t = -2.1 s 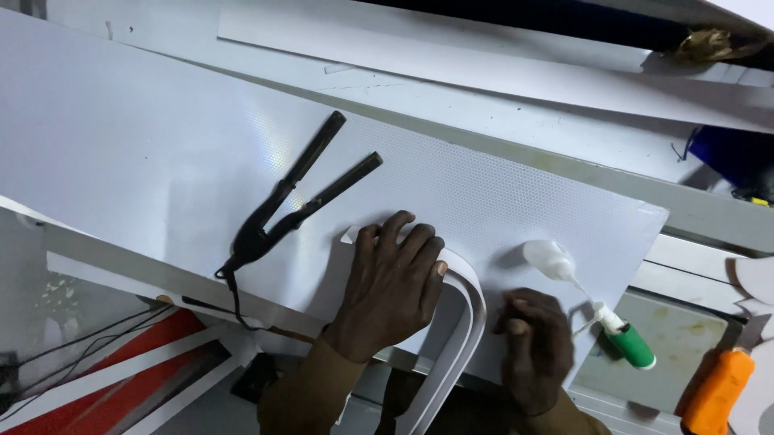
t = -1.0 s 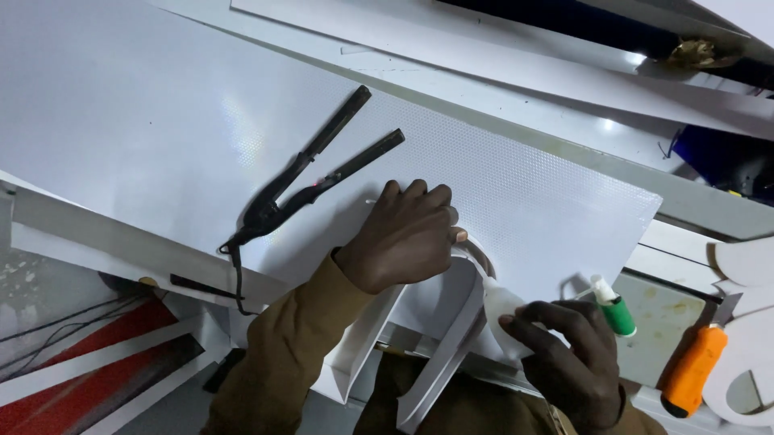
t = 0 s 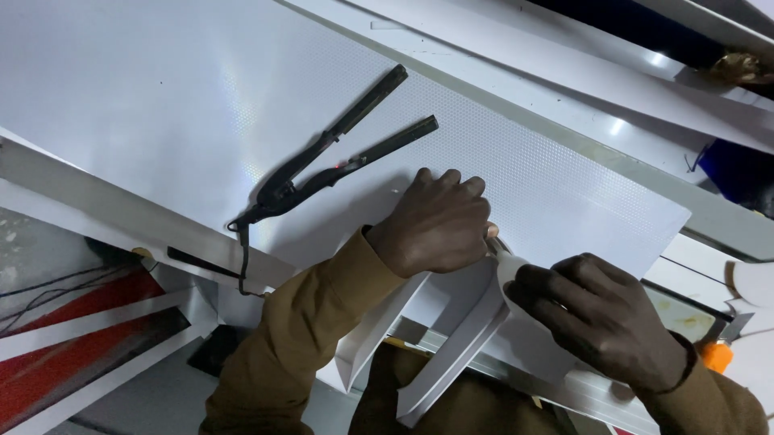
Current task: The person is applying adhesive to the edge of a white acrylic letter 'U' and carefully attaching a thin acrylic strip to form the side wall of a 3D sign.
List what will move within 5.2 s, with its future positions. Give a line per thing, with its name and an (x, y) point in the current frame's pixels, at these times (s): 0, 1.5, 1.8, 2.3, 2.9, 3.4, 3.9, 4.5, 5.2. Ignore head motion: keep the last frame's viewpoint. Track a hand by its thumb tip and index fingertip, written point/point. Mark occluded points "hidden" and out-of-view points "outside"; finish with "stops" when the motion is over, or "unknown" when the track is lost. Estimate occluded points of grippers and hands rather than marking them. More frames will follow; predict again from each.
white acrylic letter U with side wall: (435, 314) (440, 305) (434, 305) (437, 305) (445, 308) (476, 327) (480, 310) (489, 305) (490, 301)
translucent glue bottle with nozzle: (514, 278) (553, 222) stops
green spray bottle with white nozzle: (637, 326) (637, 326) (627, 319) (564, 293) (630, 262) (648, 261) stops
left hand: (489, 233)/(466, 229) (473, 229)/(458, 232) (480, 231)/(463, 220) (480, 230)/(464, 222) (495, 239)/(473, 230) (537, 271)/(512, 253) (517, 248)/(491, 245) (478, 231)/(496, 235) (506, 221)/(512, 222)
right hand: (540, 301)/(514, 286) (618, 289)/(652, 255) (596, 325)/(611, 287) (584, 311)/(544, 299) (638, 280)/(665, 247) (567, 277)/(559, 276) (564, 282)/(558, 282) (558, 282)/(559, 279) (549, 279)/(553, 283)

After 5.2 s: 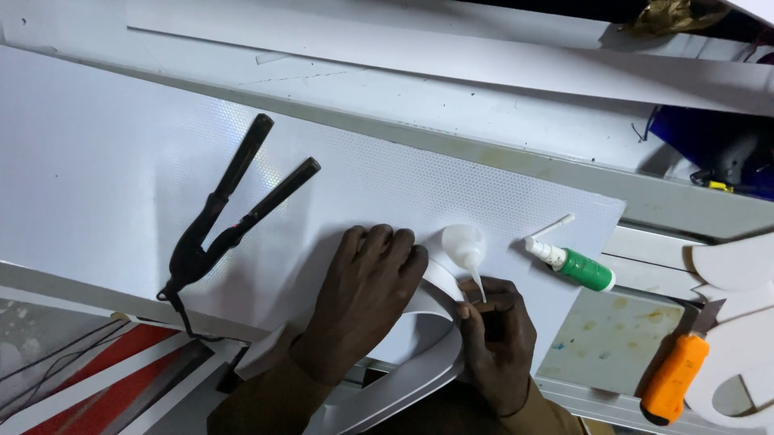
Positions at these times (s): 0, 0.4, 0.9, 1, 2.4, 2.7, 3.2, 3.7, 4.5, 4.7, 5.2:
white acrylic letter U with side wall: (399, 344) (400, 347) (399, 356) (401, 354) (396, 376) (384, 376) (381, 360) (382, 353) (384, 342) (384, 339) (379, 338)
left hand: (404, 256)/(411, 255) (397, 262)/(417, 257) (442, 278)/(426, 272) (438, 279)/(429, 265) (434, 284)/(432, 276) (443, 288)/(432, 270) (402, 280)/(404, 241) (367, 266)/(378, 282) (398, 271)/(389, 253) (394, 272)/(382, 262) (394, 267)/(384, 264)
right hand: (467, 306)/(474, 308) (467, 306)/(477, 306) (469, 309)/(489, 296) (468, 308)/(490, 286) (519, 359)/(517, 333) (469, 317)/(466, 313) (456, 301)/(466, 305) (460, 312)/(465, 316) (459, 313)/(462, 315) (459, 313)/(463, 316) (457, 310)/(458, 275)

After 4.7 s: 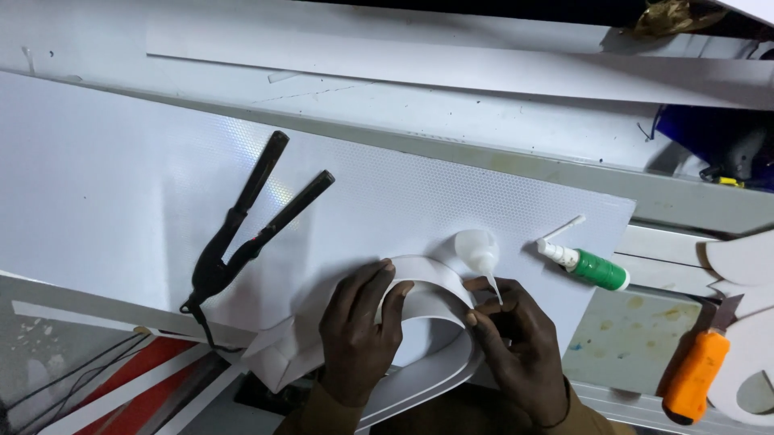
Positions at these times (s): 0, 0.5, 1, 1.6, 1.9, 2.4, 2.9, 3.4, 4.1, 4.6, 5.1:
white acrylic letter U with side wall: (399, 344) (394, 343) (393, 341) (391, 341) (389, 343) (380, 356) (371, 367) (370, 363) (375, 365) stops
translucent glue bottle with nozzle: (478, 250) (478, 250) (478, 250) (478, 250) (478, 250) (472, 244) (493, 363) (447, 320) (462, 328) (452, 332) (552, 352)
left hand: (407, 279)/(394, 268) (406, 273)/(397, 270) (404, 271)/(398, 270) (404, 270)/(397, 268) (404, 269)/(396, 265) (408, 272)/(397, 275) (392, 271)/(391, 288) stops
right hand: (472, 316)/(475, 320) (469, 314)/(469, 280) (468, 315)/(469, 281) (469, 314)/(465, 304) (474, 317)/(469, 311) (463, 255)/(464, 233) (499, 368)/(500, 366) (464, 331)/(440, 323) (478, 333)/(453, 333) (462, 344)/(441, 335) (534, 354)/(570, 350)

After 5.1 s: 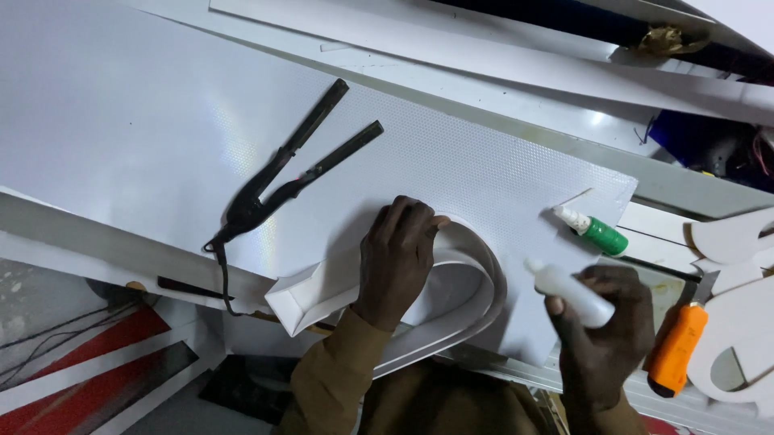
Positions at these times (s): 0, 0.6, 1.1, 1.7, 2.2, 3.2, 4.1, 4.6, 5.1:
white acrylic letter U with side wall: (411, 297) (421, 292) (424, 273) (423, 267) (421, 279) (443, 291) (427, 274) (443, 264) (436, 258)
translucent glue bottle with nozzle: (572, 295) (474, 177) stops
green spray bottle with white nozzle: (597, 233) (597, 233) (584, 277) (505, 288) (548, 272) (582, 245) stops
left hand: (439, 212)/(431, 229) (449, 213)/(435, 224) (440, 211)/(433, 210) (440, 214)/(435, 209) (438, 216)/(432, 216) (523, 232)/(495, 239) (529, 263)/(523, 249) (518, 245)/(526, 251) (507, 248)/(510, 251)
right hand: (558, 292)/(590, 289) (494, 203)/(517, 162) (579, 271)/(568, 253) (491, 298)/(498, 287) (532, 270)/(528, 269) (519, 340)/(526, 319) (536, 302)/(545, 283) (535, 306)/(541, 277) (528, 309)/(536, 287)

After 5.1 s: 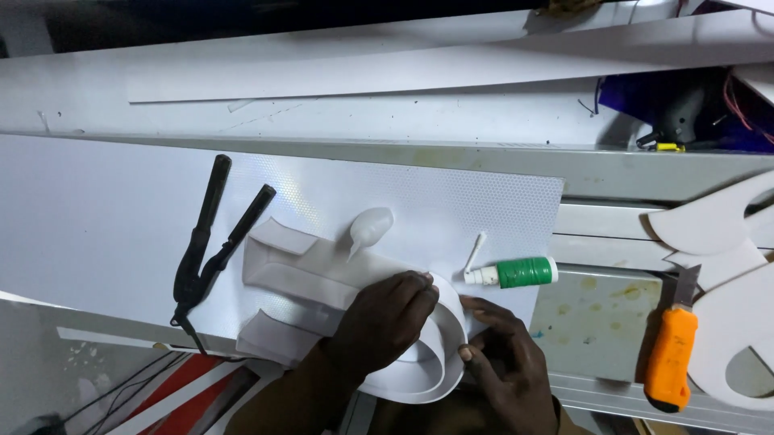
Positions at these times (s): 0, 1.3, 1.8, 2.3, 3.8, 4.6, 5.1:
green spray bottle with white nozzle: (518, 273) (518, 273) (518, 273) (518, 273) (504, 361) (508, 323) hidden
left hand: (426, 291)/(432, 293) (415, 298)/(432, 289) (422, 290)/(424, 291) (422, 288)/(422, 291) (418, 284)/(417, 295) (424, 274)/(424, 288) (423, 278)/(423, 289)
right hand: (464, 349)/(474, 322) (465, 346)/(481, 315) (466, 346)/(484, 315) (467, 346)/(486, 315) (483, 377)/(487, 352) (473, 324)/(467, 279) (450, 298)/(445, 261)

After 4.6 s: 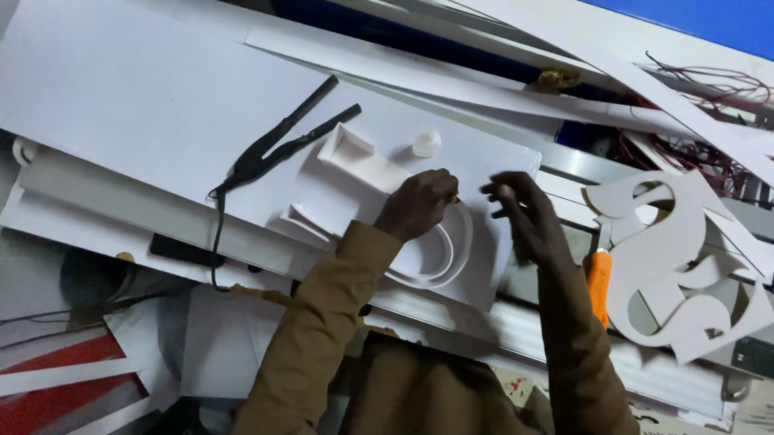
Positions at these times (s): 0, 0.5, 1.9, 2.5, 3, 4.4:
translucent glue bottle with nozzle: (426, 144) (426, 144) (493, 256) (466, 241) (464, 236) (470, 168)
green spray bottle with white nozzle: (514, 211) hidden (539, 238) (539, 238) (539, 238) (538, 228)
right hand: (501, 190)/(492, 179) (483, 183)/(472, 180) (482, 262)/(491, 244) (472, 246)/(463, 238) (468, 242)/(462, 236) (524, 223)/(550, 198)

